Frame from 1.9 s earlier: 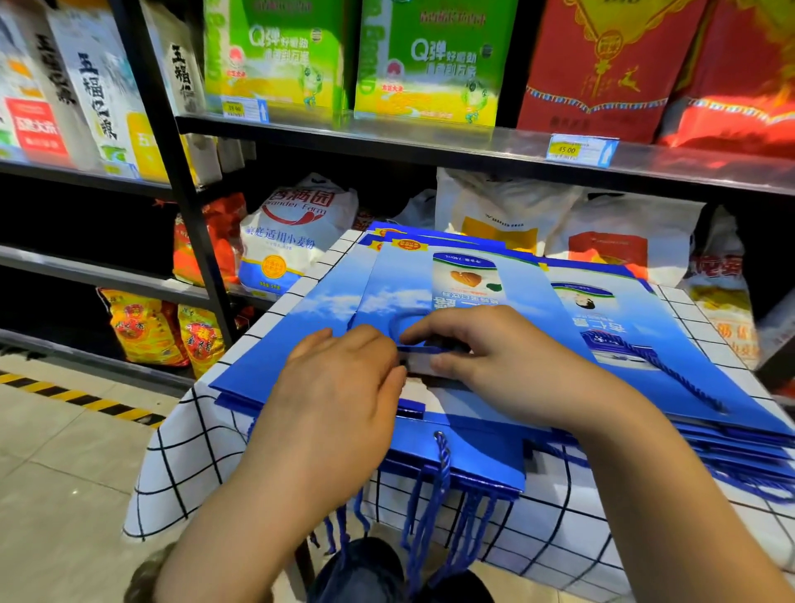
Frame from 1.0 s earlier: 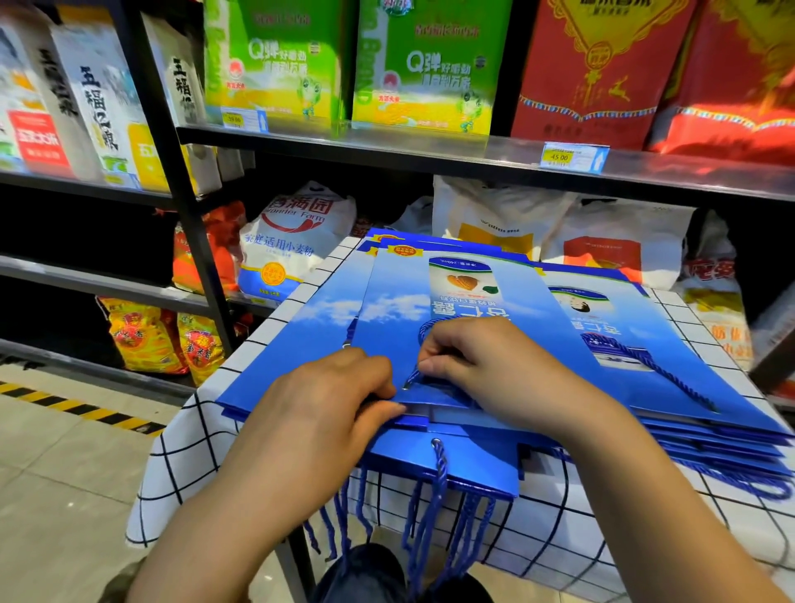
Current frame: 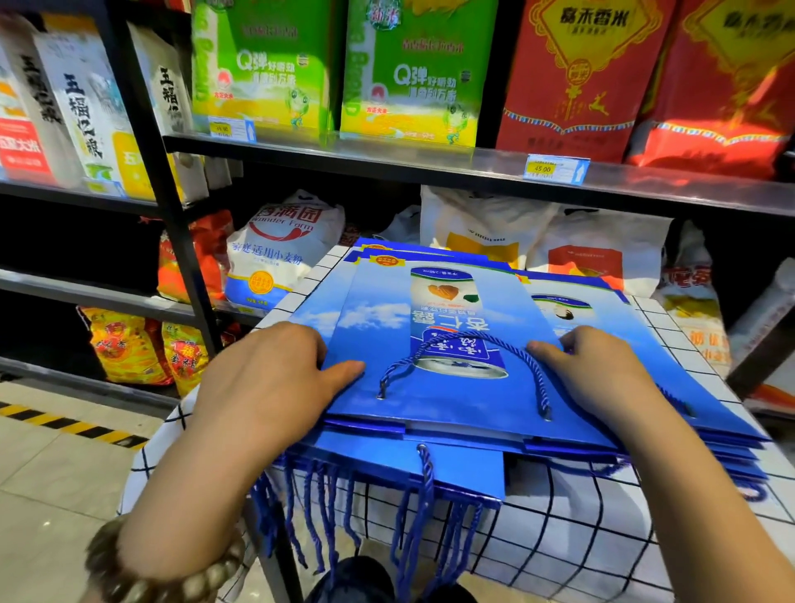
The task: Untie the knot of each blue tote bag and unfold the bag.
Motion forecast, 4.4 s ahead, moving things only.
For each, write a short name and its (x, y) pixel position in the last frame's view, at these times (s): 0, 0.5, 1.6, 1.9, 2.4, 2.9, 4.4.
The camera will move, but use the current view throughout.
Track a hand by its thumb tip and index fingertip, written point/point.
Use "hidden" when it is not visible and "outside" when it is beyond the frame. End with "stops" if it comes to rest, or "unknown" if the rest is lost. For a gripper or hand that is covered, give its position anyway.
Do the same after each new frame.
blue paper tote bag: (447, 342) (591, 306) (586, 341) (584, 340) (594, 333) stops
blue paper tote bag: (373, 450) (373, 450) (373, 450) (373, 450) (373, 450) (383, 337) (377, 331)
left hand: (365, 350)/(311, 371) (536, 313)/(486, 307) (609, 425)/(565, 365) (605, 415)/(560, 355) (383, 376)/(391, 313) (395, 409)/(381, 339) (283, 361)/(299, 355)
right hand: (526, 338)/(565, 370) (661, 320)/(688, 329) (545, 334)/(560, 307) (545, 330)/(563, 306) (488, 308)/(472, 291) (395, 534)/(402, 442) (335, 338)/(329, 333)

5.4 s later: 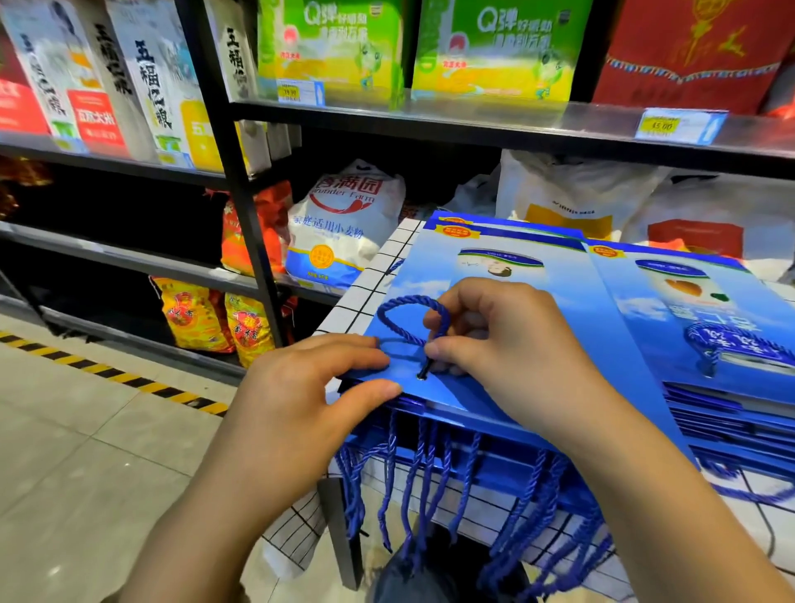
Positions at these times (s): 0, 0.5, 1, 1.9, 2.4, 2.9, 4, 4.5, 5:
blue paper tote bag: (509, 323) (508, 306) (514, 310) (511, 316) (516, 300) (565, 221) (479, 302) (491, 300) (484, 306)
left hand: (398, 382)/(397, 359) (398, 322)/(384, 320) (417, 361)/(416, 377) (427, 411)/(418, 377) (443, 348)/(402, 260) (643, 450)/(563, 244) (369, 383)/(368, 298) (516, 318)/(538, 279) (546, 307)/(569, 283)
right hand: (421, 347)/(424, 335) (443, 361)/(405, 334) (453, 351)/(404, 311) (449, 320)/(453, 312) (466, 312)/(457, 318) unknown

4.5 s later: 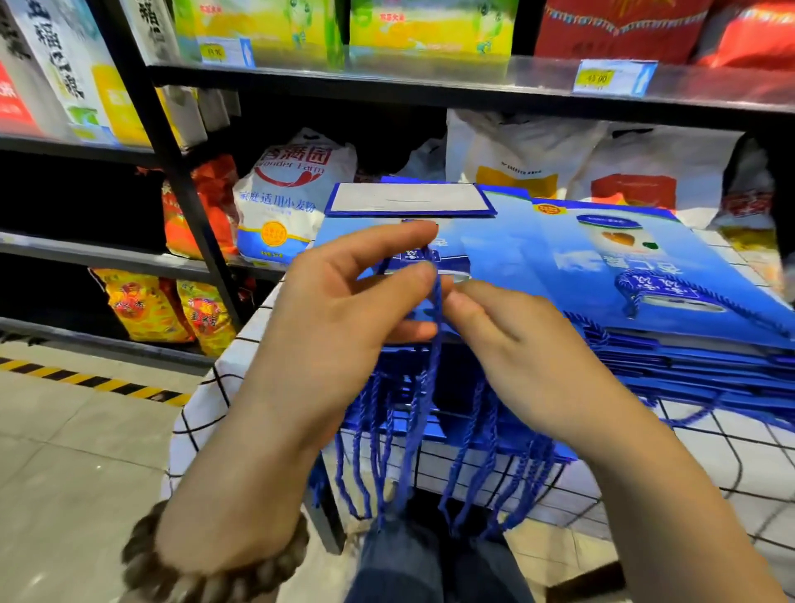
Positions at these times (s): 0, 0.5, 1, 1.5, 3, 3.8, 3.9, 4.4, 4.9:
blue paper tote bag: (429, 261) (432, 269) (435, 264) (432, 265) (424, 254) (420, 255) (419, 255) (424, 270) (482, 277)
left hand: (430, 271)/(451, 230) (468, 260)/(486, 234) (497, 265)/(502, 262) (516, 289)/(505, 258) (464, 337)/(458, 329) (493, 337)/(449, 317) (485, 349)/(446, 324) (450, 336)/(431, 323) (556, 337)/(541, 329)
right hand: (425, 293)/(426, 324) (485, 270)/(494, 300) (505, 236)/(501, 256) (504, 281)/(515, 254) (504, 291)/(479, 248) (491, 278)/(473, 273) (509, 268)/(493, 263) (567, 284)/(539, 267) (609, 259)/(592, 242)

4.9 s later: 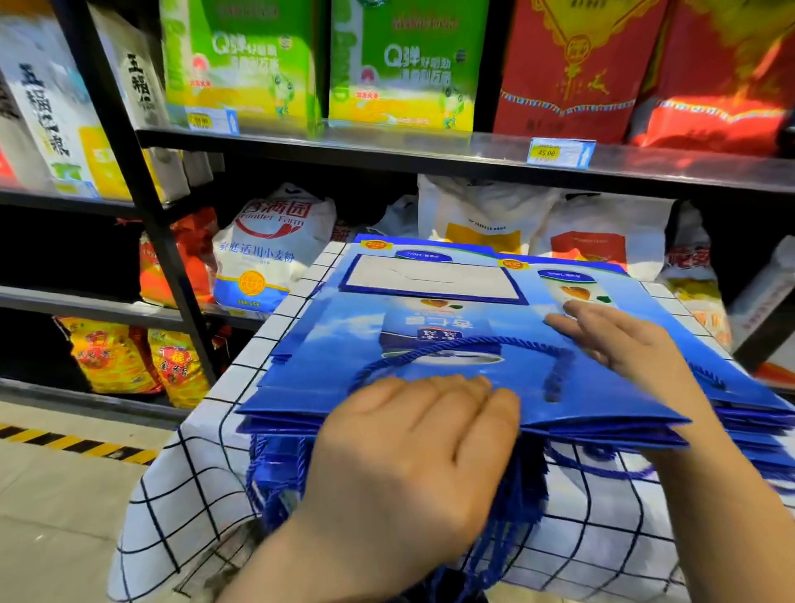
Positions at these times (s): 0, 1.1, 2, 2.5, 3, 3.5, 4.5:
blue paper tote bag: (441, 342) (605, 322) (606, 315) stops
blue paper tote bag: (311, 329) (311, 329) (311, 329) (311, 329) (414, 334) (408, 332) (415, 339)
left hand: (504, 404)/(494, 393) (696, 482)/(650, 420) (751, 481)/(716, 448) (427, 397)/(381, 393) (361, 391)/(379, 369) (421, 313)/(430, 275) (317, 414)/(303, 379)
right hand: (560, 319)/(545, 302) (627, 329)/(632, 293) (600, 301)/(593, 270) (434, 405)/(422, 339) (472, 447)/(445, 421) (414, 347)/(432, 381) (336, 357)/(317, 338)

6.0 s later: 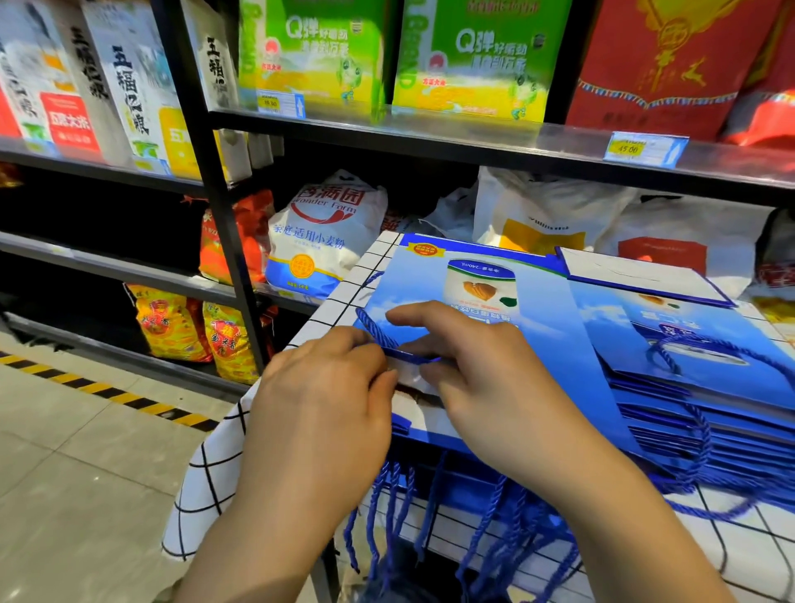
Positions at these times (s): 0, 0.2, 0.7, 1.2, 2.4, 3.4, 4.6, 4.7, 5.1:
blue paper tote bag: (491, 323) (490, 327) (489, 346) (502, 343) (451, 327) (454, 320) (443, 317) (444, 317) (448, 322)
left hand: (389, 375)/(387, 391) (391, 379)/(383, 403) (405, 344)/(377, 346) (403, 307)/(393, 300) (489, 437)/(479, 339) (472, 399)/(477, 348) (561, 342)/(527, 380) (575, 351)/(536, 380) (536, 404)/(511, 357)
right hand: (421, 361)/(371, 315) (421, 371)/(377, 324) (405, 409)/(403, 404) (371, 439)/(395, 419) (568, 337)/(575, 270) (455, 401)/(447, 380) (547, 340)/(551, 356) (548, 336)/(552, 349) (547, 357)/(553, 376)

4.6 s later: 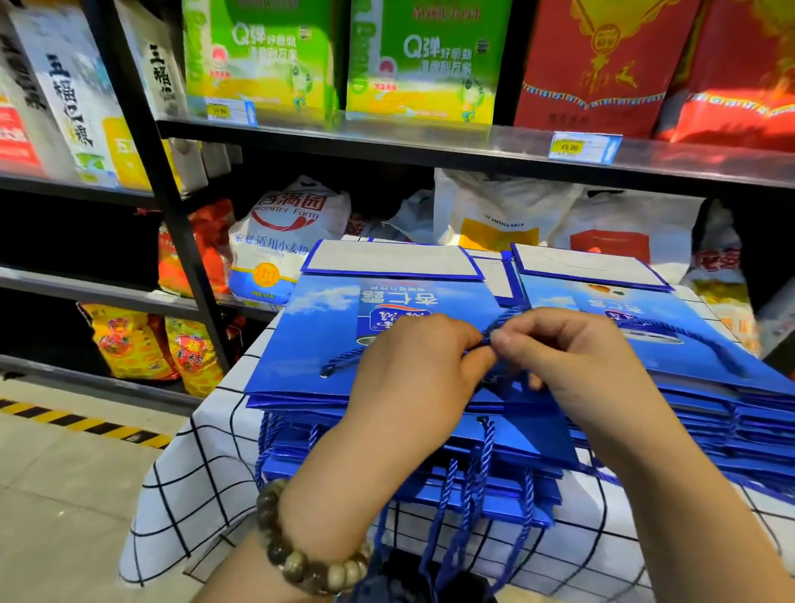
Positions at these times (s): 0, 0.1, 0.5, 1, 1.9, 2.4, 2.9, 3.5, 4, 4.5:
blue paper tote bag: (391, 317) (393, 317) (399, 322) (397, 311) (402, 318) (396, 329) (390, 342) (468, 262) (640, 301) (627, 316)
left hand: (499, 333)/(469, 372) (511, 342)/(476, 371) (477, 394)/(457, 352) (459, 343)/(438, 352) (469, 390)/(446, 404) (476, 429)/(440, 421) (296, 338)/(256, 366) (359, 248)/(299, 300) (562, 290)/(527, 301) (641, 345)/(594, 344)
right hand: (485, 333)/(486, 348) (487, 328)/(488, 341) (490, 349)/(495, 366) (481, 369)/(477, 387) (479, 353)/(451, 310) (484, 325)/(476, 306) (466, 323)/(506, 340) (569, 251)/(568, 256) (733, 307)/(765, 327) (618, 317)/(629, 305)

